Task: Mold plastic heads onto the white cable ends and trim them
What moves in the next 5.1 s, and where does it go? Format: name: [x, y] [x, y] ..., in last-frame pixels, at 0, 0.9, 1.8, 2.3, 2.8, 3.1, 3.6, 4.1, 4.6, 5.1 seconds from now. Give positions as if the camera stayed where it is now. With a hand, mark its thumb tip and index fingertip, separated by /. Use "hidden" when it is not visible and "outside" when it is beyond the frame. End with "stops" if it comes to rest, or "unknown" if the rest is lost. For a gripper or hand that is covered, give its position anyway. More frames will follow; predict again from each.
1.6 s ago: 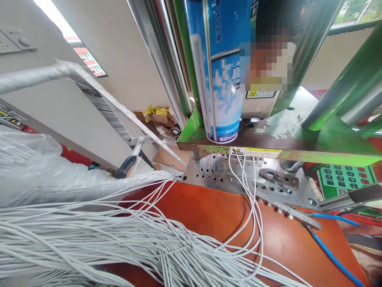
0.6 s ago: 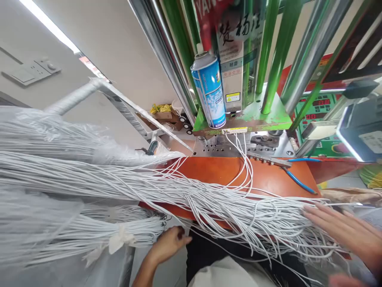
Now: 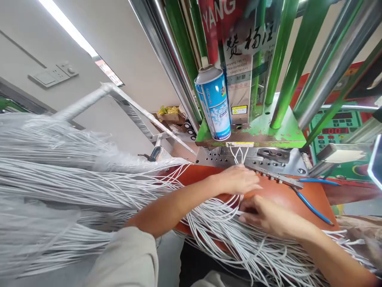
bunch of four white cables: [239, 159] [215, 155] stops
bunch of four white cables: [239, 214] hidden hidden [270, 251] [275, 247] [270, 236] [250, 192] [243, 185] [249, 184] [251, 184]
metal connector holder bar: [278, 177] [278, 177] [278, 177] [278, 177] [278, 177] [278, 177] [278, 177] [263, 175] [256, 178] [255, 177]

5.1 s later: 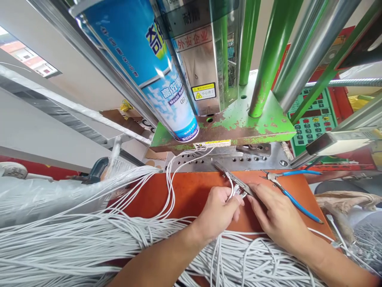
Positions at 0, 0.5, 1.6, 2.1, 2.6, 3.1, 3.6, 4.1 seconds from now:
bunch of four white cables: [234, 191] [231, 191] [230, 197] [230, 194] [230, 197] [231, 199] [232, 197] [233, 196]
metal connector holder bar: [238, 181] [238, 181] [238, 181] [240, 182] [240, 185] [242, 187] [242, 184] [240, 183]
left hand: [242, 199]/[243, 207] [236, 187]/[234, 200] [238, 186]/[235, 198] [230, 185]/[230, 194] [233, 188]/[228, 196] [234, 187]/[234, 198] [218, 191]/[217, 193] [231, 194]/[222, 202]
right hand: [249, 198]/[245, 192] [251, 195]/[246, 188] [250, 196]/[246, 190] [251, 197]/[247, 190] [253, 201]/[248, 196] [255, 206]/[249, 201] [257, 198]/[253, 192] [256, 198]/[251, 192]

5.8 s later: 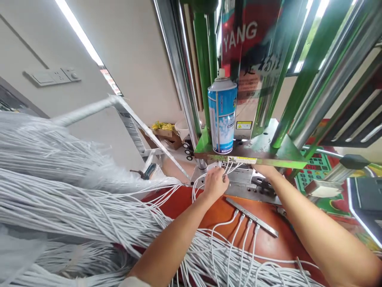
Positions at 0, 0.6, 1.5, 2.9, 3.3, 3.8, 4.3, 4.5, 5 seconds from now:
bunch of four white cables: [227, 170] [236, 174] [242, 213] [270, 226] [274, 219] [281, 219] [283, 217] [275, 213] [269, 225]
metal connector holder bar: hidden hidden [241, 175] [249, 200] stops
left hand: [225, 177]/[226, 178] [240, 164]/[240, 171] [240, 212]/[244, 225] [271, 241]/[262, 260] [270, 238]/[254, 254] [279, 236]/[264, 251] [276, 218]/[262, 231] [254, 204]/[265, 206] [251, 214]/[261, 209]

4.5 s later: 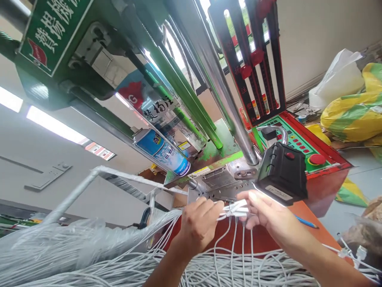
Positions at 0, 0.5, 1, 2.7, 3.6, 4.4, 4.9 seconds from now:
bunch of four white cables: [234, 210] [229, 225] [226, 240] hidden hidden hidden hidden
bunch of four white cables: [239, 238] [239, 238] [239, 238] [221, 187] [226, 196] [225, 196] [233, 208]
left hand: [214, 211]/[226, 207] [212, 222]/[217, 214] [202, 230]/[206, 220] [208, 180]/[210, 175] [206, 181]/[206, 179] [202, 180]/[205, 179] [216, 185]/[216, 176]
right hand: [248, 192]/[237, 197] [238, 207]/[238, 218] [234, 207]/[241, 222] [217, 167]/[220, 166] [211, 177]/[213, 176] [217, 177]/[217, 177] [220, 181]/[215, 176]

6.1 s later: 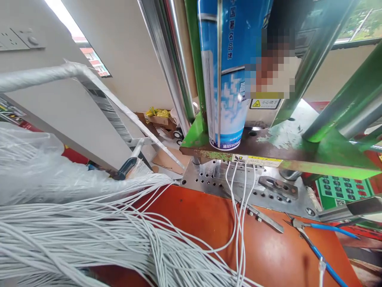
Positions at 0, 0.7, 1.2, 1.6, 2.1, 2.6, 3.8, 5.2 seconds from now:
bunch of four white cables: [241, 182] [241, 182] [241, 182] [204, 177] [223, 183] stops
bunch of four white cables: hidden hidden hidden [234, 259] outside hidden [247, 229] [257, 235]
metal connector holder bar: [263, 218] [263, 218] [263, 218] [263, 218] [263, 218] [263, 218] [269, 221] [273, 234]

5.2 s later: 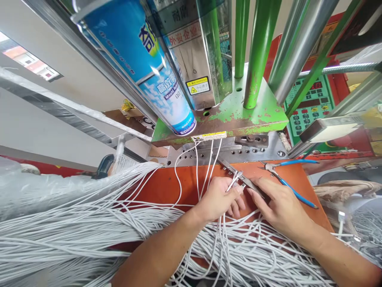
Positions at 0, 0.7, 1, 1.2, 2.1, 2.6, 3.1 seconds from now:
bunch of four white cables: [233, 185] [233, 182] [233, 183] [223, 185] [228, 188] [229, 188] [225, 186]
left hand: [246, 185]/[240, 195] [238, 182]/[237, 189] [239, 181]/[237, 190] [223, 168]/[222, 174] [227, 182]/[225, 187] [227, 182]/[225, 188] [216, 171]/[214, 178]
right hand: [251, 191]/[247, 189] [249, 192]/[247, 189] [249, 192]/[248, 192] [254, 189]/[251, 187] [253, 190]/[254, 192] [253, 190]/[255, 194] [253, 189]/[251, 189]

